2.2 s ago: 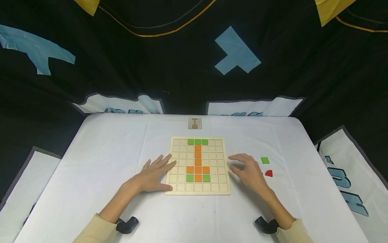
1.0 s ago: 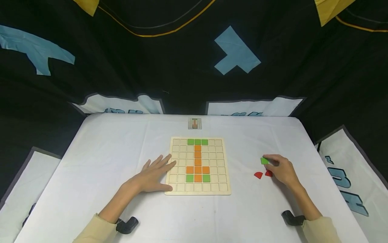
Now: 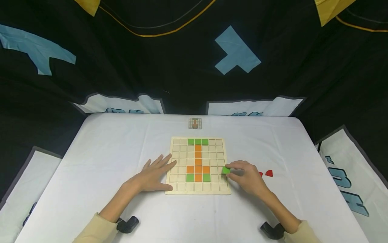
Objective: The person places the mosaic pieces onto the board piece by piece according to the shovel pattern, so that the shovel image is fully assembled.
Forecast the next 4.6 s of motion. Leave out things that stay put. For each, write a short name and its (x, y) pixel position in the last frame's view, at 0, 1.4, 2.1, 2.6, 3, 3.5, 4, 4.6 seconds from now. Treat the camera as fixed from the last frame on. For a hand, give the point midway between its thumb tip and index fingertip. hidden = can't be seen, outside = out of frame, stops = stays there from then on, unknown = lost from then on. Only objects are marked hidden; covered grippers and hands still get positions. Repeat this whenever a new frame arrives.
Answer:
green square tile: (226, 170) (199, 187) stops
red quarter-circle tile: (269, 173) (269, 173) (269, 173) (269, 173) (269, 173) (269, 173) (268, 174) (260, 177)
right hand: (221, 171) (194, 186) (193, 187) (205, 181) (237, 173) (266, 174) (263, 174) (256, 175)

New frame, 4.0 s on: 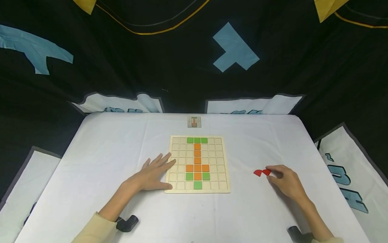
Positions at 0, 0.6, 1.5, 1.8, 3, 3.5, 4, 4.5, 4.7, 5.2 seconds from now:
red quarter-circle tile: (267, 172) (260, 175) (252, 176) (248, 177) (240, 177) (216, 181) (208, 183) (205, 185) stops
red quarter-circle tile: (258, 173) (254, 172) (245, 170) (243, 169) (239, 169) stops
right hand: (263, 172) (255, 173) (248, 175) (244, 176) (233, 179) (209, 182) (201, 184) stops

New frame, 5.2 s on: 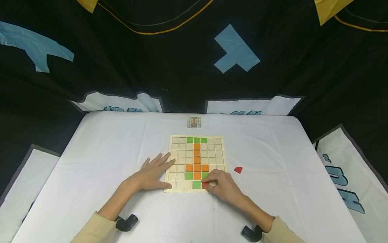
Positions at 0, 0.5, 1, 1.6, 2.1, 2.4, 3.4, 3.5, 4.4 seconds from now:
red quarter-circle tile: (238, 169) (238, 169) (238, 169) (236, 169) (222, 167) (210, 170) (193, 181) (192, 182) (189, 184)
right hand: (200, 184) (216, 177) (236, 170) (231, 170) (217, 167) (205, 169) (187, 180) (186, 181) (182, 183)

